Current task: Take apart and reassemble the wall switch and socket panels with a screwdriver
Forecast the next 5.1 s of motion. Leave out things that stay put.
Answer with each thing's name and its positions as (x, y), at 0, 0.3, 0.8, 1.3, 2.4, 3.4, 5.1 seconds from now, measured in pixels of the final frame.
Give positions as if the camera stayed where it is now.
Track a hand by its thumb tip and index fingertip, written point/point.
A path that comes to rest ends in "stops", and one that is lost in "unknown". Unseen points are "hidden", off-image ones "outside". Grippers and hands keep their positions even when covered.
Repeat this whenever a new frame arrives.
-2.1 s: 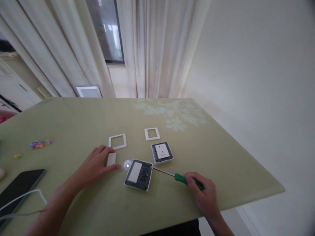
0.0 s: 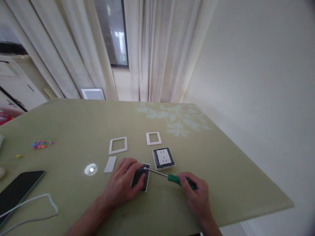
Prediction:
green-handled screwdriver: (172, 178) (174, 178) (174, 178) (173, 179) (153, 142) (149, 142) (144, 149)
white switch rocker cover: hidden hidden (116, 163) (117, 158) (119, 154) stops
dark gray switch module: (140, 176) (137, 176) (137, 176) (137, 176) (138, 168) (137, 171) (137, 171)
white switch back box: (141, 180) (136, 179) (136, 179) (136, 179) (140, 171) (138, 173) (138, 173)
left hand: (139, 171)/(141, 165) (130, 157)/(129, 152) (117, 175)/(121, 165) (117, 163)/(121, 159) (142, 177)/(143, 156) (141, 180)/(143, 157) (140, 177)/(143, 157)
right hand: (180, 175)/(176, 180) (182, 174)/(177, 178) (181, 176)/(177, 179) (181, 176)/(178, 180) (152, 134)/(157, 131) (145, 138)/(146, 138) (139, 152)/(139, 152)

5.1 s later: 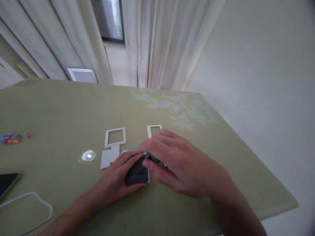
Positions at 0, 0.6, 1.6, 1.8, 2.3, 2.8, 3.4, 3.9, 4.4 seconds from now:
green-handled screwdriver: (150, 157) (154, 147) (155, 151) (153, 155) (152, 160) (153, 156) (149, 163) (145, 158) (148, 147)
left hand: (141, 178)/(144, 156) (141, 181)/(145, 156) (141, 181)/(145, 156) (141, 181)/(145, 157) (141, 181)/(146, 157) (141, 181)/(145, 158) (140, 180)/(144, 161) (142, 166)/(145, 168) (143, 160)/(147, 159)
right hand: (143, 163)/(142, 161) (144, 148)/(150, 147) (145, 148)/(153, 148) (145, 158)/(146, 153) (143, 167)/(142, 159) (147, 155)/(147, 147) (139, 173)/(126, 156) (143, 168)/(128, 154) (138, 151)/(145, 141)

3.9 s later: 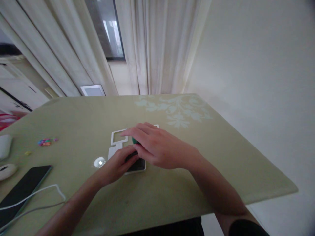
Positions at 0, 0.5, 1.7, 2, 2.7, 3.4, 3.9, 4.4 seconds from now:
green-handled screwdriver: (135, 141) (139, 136) (135, 138) (136, 140) (139, 139) (142, 131) (134, 138) (134, 143)
dark gray switch module: (136, 163) (136, 162) (136, 163) (136, 165) (136, 163) (138, 163) (139, 165) (142, 168)
white switch back box: (136, 167) (136, 167) (136, 168) (137, 169) (137, 167) (138, 166) (139, 168) (142, 171)
left hand: (139, 155)/(142, 157) (140, 151)/(144, 150) (140, 151)/(138, 154) (144, 151)/(139, 152) (141, 150)/(139, 150) (135, 151)/(139, 152) (137, 152)/(137, 157) (138, 155)/(140, 159)
right hand: (133, 146)/(123, 138) (131, 137)/(137, 132) (128, 144)/(130, 134) (126, 147)/(129, 135) (129, 142)/(127, 131) (131, 134)/(131, 124) (123, 142)/(123, 133) (125, 144)/(135, 143)

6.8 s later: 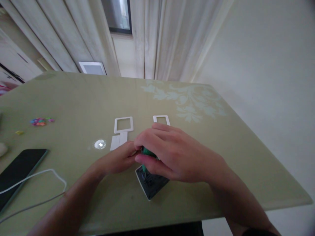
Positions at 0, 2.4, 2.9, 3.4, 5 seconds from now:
green-handled screwdriver: (147, 155) (149, 149) (148, 142) (150, 143) (154, 147)
dark gray switch module: (152, 178) (148, 164) (149, 163) hidden (153, 159)
white switch back box: (152, 180) hidden (149, 167) hidden (153, 162)
left hand: (145, 155)/(147, 158) (146, 169)/(150, 164) (147, 171)/(151, 161) unknown
right hand: (135, 159)/(137, 155) (137, 157)/(140, 150) (139, 146)/(140, 140) (142, 147)/(138, 140) (152, 164)/(128, 139)

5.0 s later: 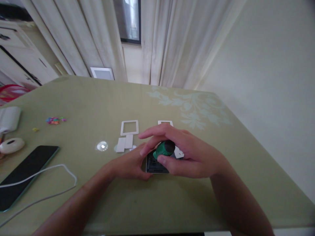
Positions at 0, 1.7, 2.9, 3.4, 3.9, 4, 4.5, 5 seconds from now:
green-handled screwdriver: (163, 150) (159, 139) (157, 145) (157, 145) (158, 143) (158, 144) (157, 142) (171, 126)
left hand: (151, 173)/(161, 157) (151, 176)/(159, 157) (151, 153)/(150, 157) (152, 155)/(150, 154) (154, 154)/(148, 157) (155, 154)/(151, 152) (155, 155)/(150, 156) (156, 172)/(158, 151)
right hand: (160, 166)/(140, 141) (155, 144)/(141, 130) (147, 152)/(132, 132) (147, 149)/(132, 129) (148, 148)/(135, 127) (147, 149)/(134, 127) (147, 147)/(135, 125) (160, 133)/(166, 103)

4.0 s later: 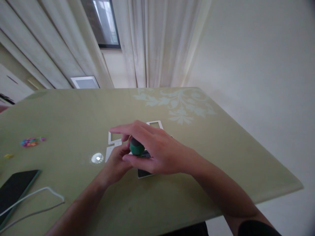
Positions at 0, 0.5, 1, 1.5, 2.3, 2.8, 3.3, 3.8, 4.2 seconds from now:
green-handled screwdriver: (137, 147) (136, 145) (146, 127) (152, 122) (154, 121) (160, 122) (148, 131) (142, 136) (139, 140)
dark gray switch module: (145, 171) (145, 171) (149, 163) (148, 163) (147, 161) (122, 141) (122, 141) (125, 144) (124, 142)
white switch back box: (145, 174) (145, 174) (150, 166) (149, 166) (150, 164) (147, 164) stops
left hand: (143, 156)/(140, 156) (143, 158)/(139, 159) (148, 174)/(148, 153) (146, 173)/(152, 154) (148, 172)/(148, 149) (115, 135)/(128, 127) (114, 138)/(121, 127) (118, 141)/(126, 130) (117, 140)/(124, 129)
right hand: (126, 155)/(109, 135) (126, 153)/(110, 133) (136, 136)/(136, 106) (142, 128)/(148, 95) (143, 126)/(149, 96) (148, 118)/(154, 93) (138, 130)/(131, 120) (131, 153)/(130, 139) (128, 150)/(126, 134)

